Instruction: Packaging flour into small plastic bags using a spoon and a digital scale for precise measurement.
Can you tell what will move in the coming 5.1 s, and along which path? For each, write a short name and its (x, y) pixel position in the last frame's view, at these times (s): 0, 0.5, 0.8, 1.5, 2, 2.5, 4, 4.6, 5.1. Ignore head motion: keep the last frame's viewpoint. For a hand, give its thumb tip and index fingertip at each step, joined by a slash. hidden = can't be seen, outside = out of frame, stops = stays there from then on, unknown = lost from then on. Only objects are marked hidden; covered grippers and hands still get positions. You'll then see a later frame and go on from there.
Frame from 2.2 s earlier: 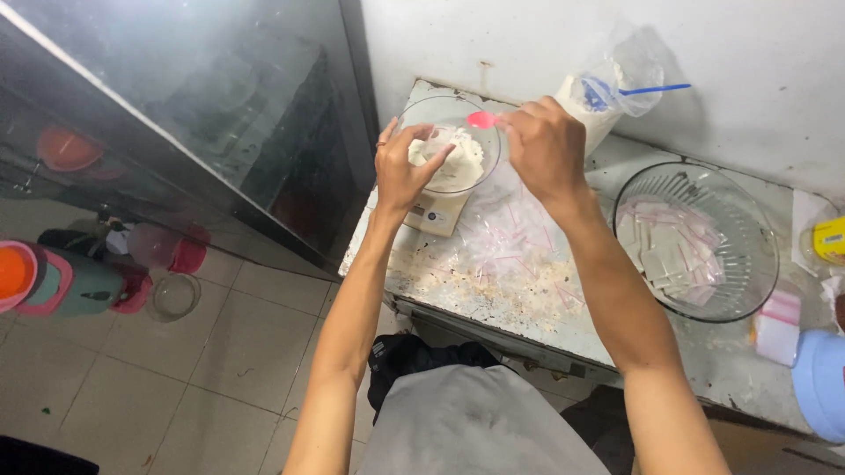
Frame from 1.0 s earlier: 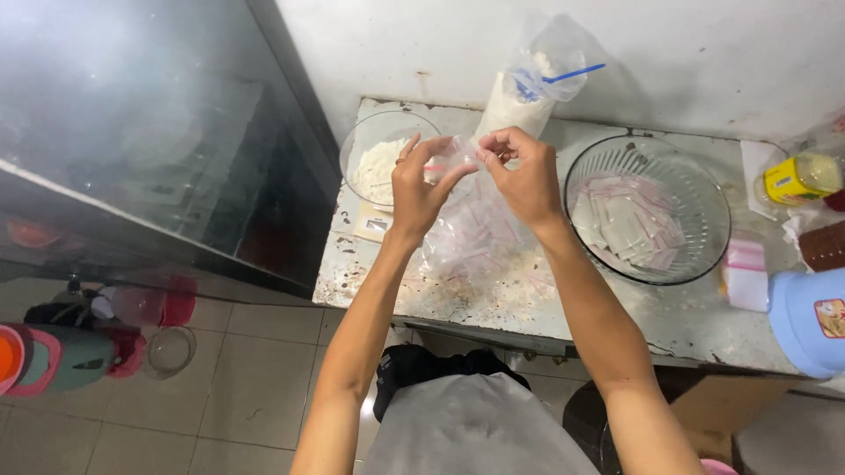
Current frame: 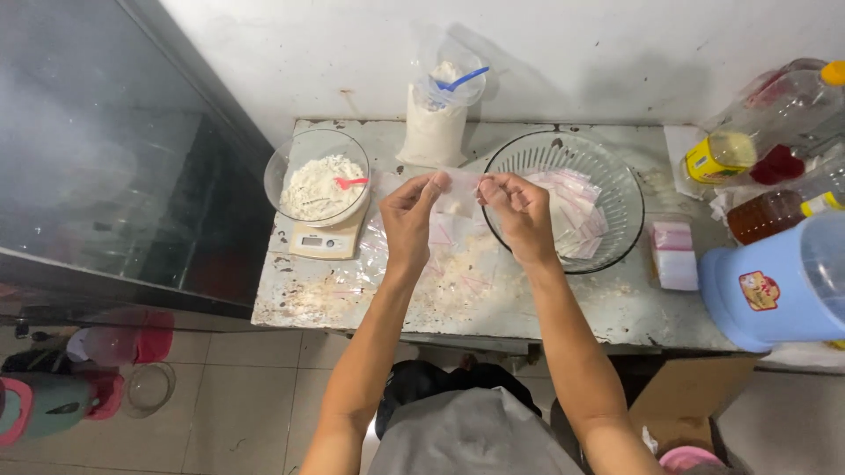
small clear zip bag: (457, 194) (479, 213) (483, 222) (453, 194) (419, 167) (403, 157) (426, 152) (450, 165) (468, 175)
left hand: (444, 176)/(446, 172) (477, 204)/(476, 201) (480, 211)/(479, 210) (473, 220)/(475, 212) (442, 183)/(445, 182) (428, 168)/(430, 175) (414, 165)/(427, 154) (446, 173)/(452, 162) (465, 188)/(467, 178)
right hand: (482, 181)/(477, 184) (491, 205)/(493, 205) (492, 212)/(494, 216) (467, 177)/(470, 179) (447, 140)/(449, 145) (423, 177)/(419, 186) (441, 179)/(435, 184) (456, 191)/(450, 195) (474, 200)/(467, 204)

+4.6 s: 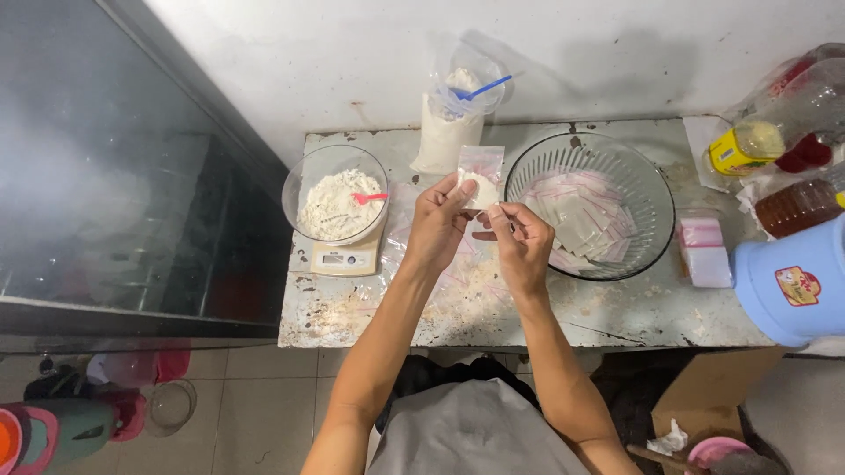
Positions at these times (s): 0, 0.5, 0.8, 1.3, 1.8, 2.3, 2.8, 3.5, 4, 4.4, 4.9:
small clear zip bag: (479, 179) (496, 188) (502, 188) (499, 189) (504, 198) (507, 204) (515, 195) (518, 201) (534, 208) (537, 212) (569, 210)
left hand: (473, 186)/(478, 173) (493, 200)/(494, 189) (498, 190)/(505, 190) (524, 216)/(524, 206) (541, 212)/(534, 196) (544, 195)/(537, 186) (535, 213)/(528, 204) (517, 204)/(518, 193) (539, 203)/(540, 199) (552, 201)/(555, 196) (570, 232)/(568, 215)
right hand: (490, 207)/(483, 212) (508, 215)/(501, 220) (523, 213)/(516, 211) (512, 213)/(498, 227) (518, 223)/(505, 233) (524, 227)/(511, 237) (532, 222)/(518, 230) (532, 225)/(518, 233) (549, 201)/(548, 194) (564, 196)/(560, 193) (604, 196)/(592, 200)

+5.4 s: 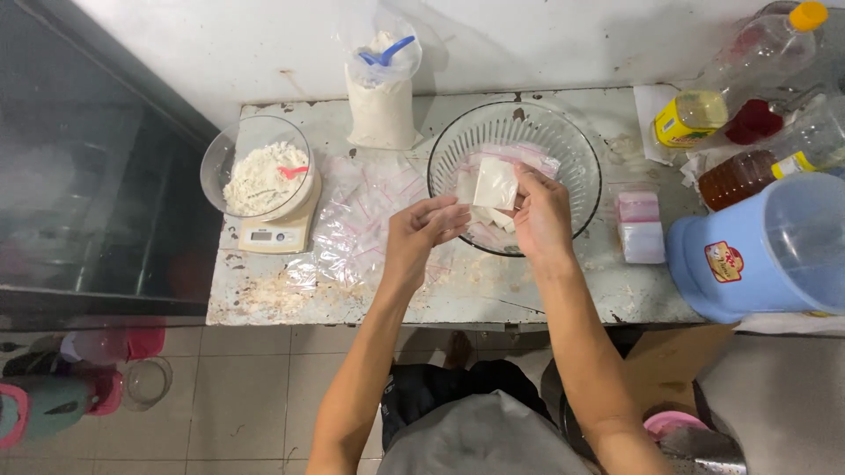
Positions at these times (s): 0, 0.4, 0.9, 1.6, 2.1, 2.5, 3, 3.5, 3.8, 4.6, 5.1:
small clear zip bag: hidden hidden hidden (380, 228) (367, 233) (323, 235) (270, 234) (247, 213) (257, 203) (281, 208) (269, 212)
left hand: (455, 212)/(455, 199) (411, 223)/(417, 216) (379, 235)/(384, 226) (376, 249)/(368, 231) (356, 237)/(359, 228) (311, 215)/(321, 207) (261, 215)/(269, 209) (251, 218)/(224, 193) (286, 209)/(241, 170) (315, 215)/(270, 167) (260, 193)/(267, 192)
right hand: (519, 166)/(510, 166) (525, 163)/(523, 158) (522, 168)/(522, 155) (386, 234)/(397, 225) (380, 216)/(385, 218) (333, 218)/(331, 215) (270, 217)/(272, 218) (272, 202)/(275, 200) (264, 192)/(273, 189) (292, 192)/(279, 195) (277, 209)/(270, 199)

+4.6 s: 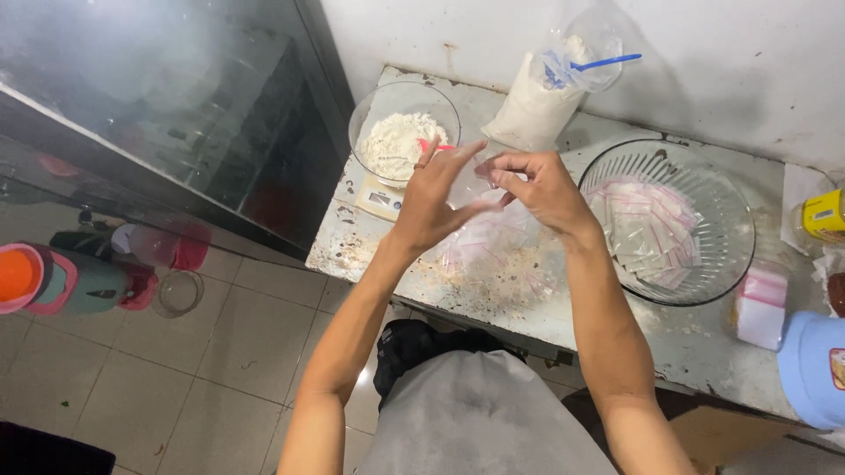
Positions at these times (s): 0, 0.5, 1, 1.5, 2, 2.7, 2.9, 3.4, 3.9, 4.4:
pink plastic spoon: (438, 146) (438, 146) (438, 146) (438, 146) (422, 142) (400, 148) (393, 135) (415, 101) (396, 116) (417, 156)
small clear zip bag: (475, 187) (454, 186) (431, 171) (367, 143) (314, 136) (306, 141) (312, 136) (371, 126) (378, 132) (310, 124)
left hand: (494, 201)/(484, 144) (448, 164)/(458, 166) (441, 184)/(443, 151) (390, 147)/(371, 119) (339, 142)/(312, 112) (330, 145)/(303, 116) (340, 144)/(314, 115) (391, 133)/(367, 101) (398, 136)/(376, 106) (336, 127)/(305, 100)
right hand: (492, 174)/(476, 174) (460, 185)/(457, 173) (440, 170)/(440, 159) (439, 121)/(430, 117) (440, 141)/(441, 148) (412, 148)/(408, 149) (401, 142)/(396, 137) (431, 107)/(419, 103) (413, 117)/(402, 120) (428, 155)/(427, 155)

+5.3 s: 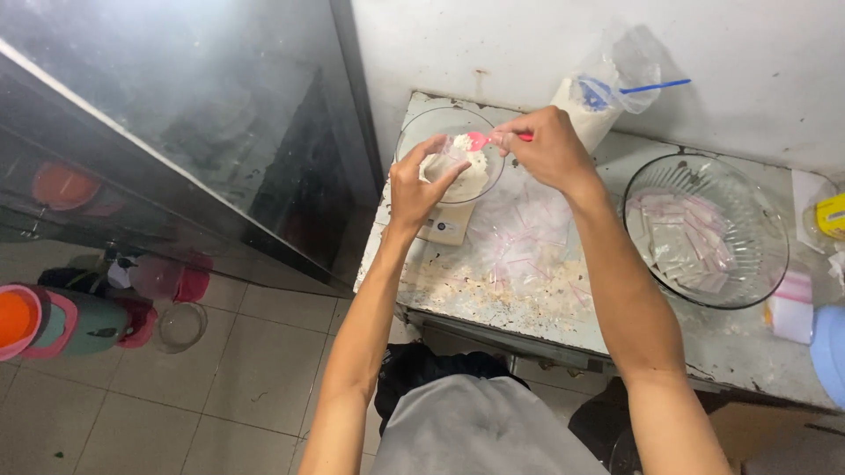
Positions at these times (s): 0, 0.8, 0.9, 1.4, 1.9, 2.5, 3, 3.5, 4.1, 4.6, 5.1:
pink plastic spoon: (491, 139) (484, 176) (482, 175) (469, 187) stops
small clear zip bag: (446, 158) (436, 166) (441, 165) (516, 168) (578, 188) (645, 212) (689, 239) (696, 242) (640, 190) (625, 178) (611, 178)
left hand: (468, 165)/(444, 136) (461, 168)/(435, 142) (465, 167)/(441, 141) (526, 177)/(511, 143) (575, 177)/(577, 163) (646, 199)/(646, 192) (699, 225)/(693, 219) (691, 231)/(690, 223) (648, 218)/(643, 207) (638, 217)/(631, 190) (612, 198)/(614, 187)
right hand: (501, 141)/(489, 134) (495, 175)/(494, 176) (493, 173)/(494, 174) (535, 177)/(541, 151) (600, 187)/(597, 184) (665, 205)/(662, 200) (704, 232)/(700, 229) (717, 230)/(713, 230) (685, 224)/(668, 223) (644, 210)/(630, 212) (629, 211)/(615, 212)

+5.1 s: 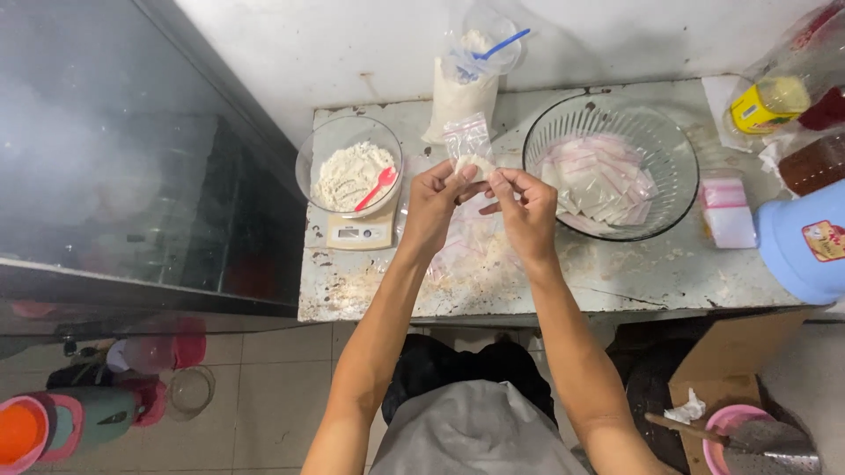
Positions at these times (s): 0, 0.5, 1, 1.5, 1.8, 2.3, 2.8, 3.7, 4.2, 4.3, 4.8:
small clear zip bag: (470, 148) (487, 151) (505, 133) (505, 134) (505, 126) (501, 122) (494, 131) (490, 126) (493, 134) stops
left hand: (477, 167)/(480, 155) (496, 171)/(495, 156) (491, 145)/(492, 137) (511, 162)/(506, 142) (505, 138)/(500, 119) (519, 153)/(513, 132) (491, 144)/(491, 135) (518, 156)/(512, 140) (522, 138)/(511, 130) (522, 134)/(511, 126) (516, 116)/(518, 108)
right hand: (494, 175)/(485, 179) (507, 177)/(497, 180) (528, 159)/(517, 167) (528, 159)/(519, 168) (527, 151)/(519, 159) (506, 149)/(499, 165) (500, 158)/(497, 178) (505, 149)/(497, 166) (507, 158)/(500, 175) (507, 157)/(500, 175) (511, 153)/(502, 168)

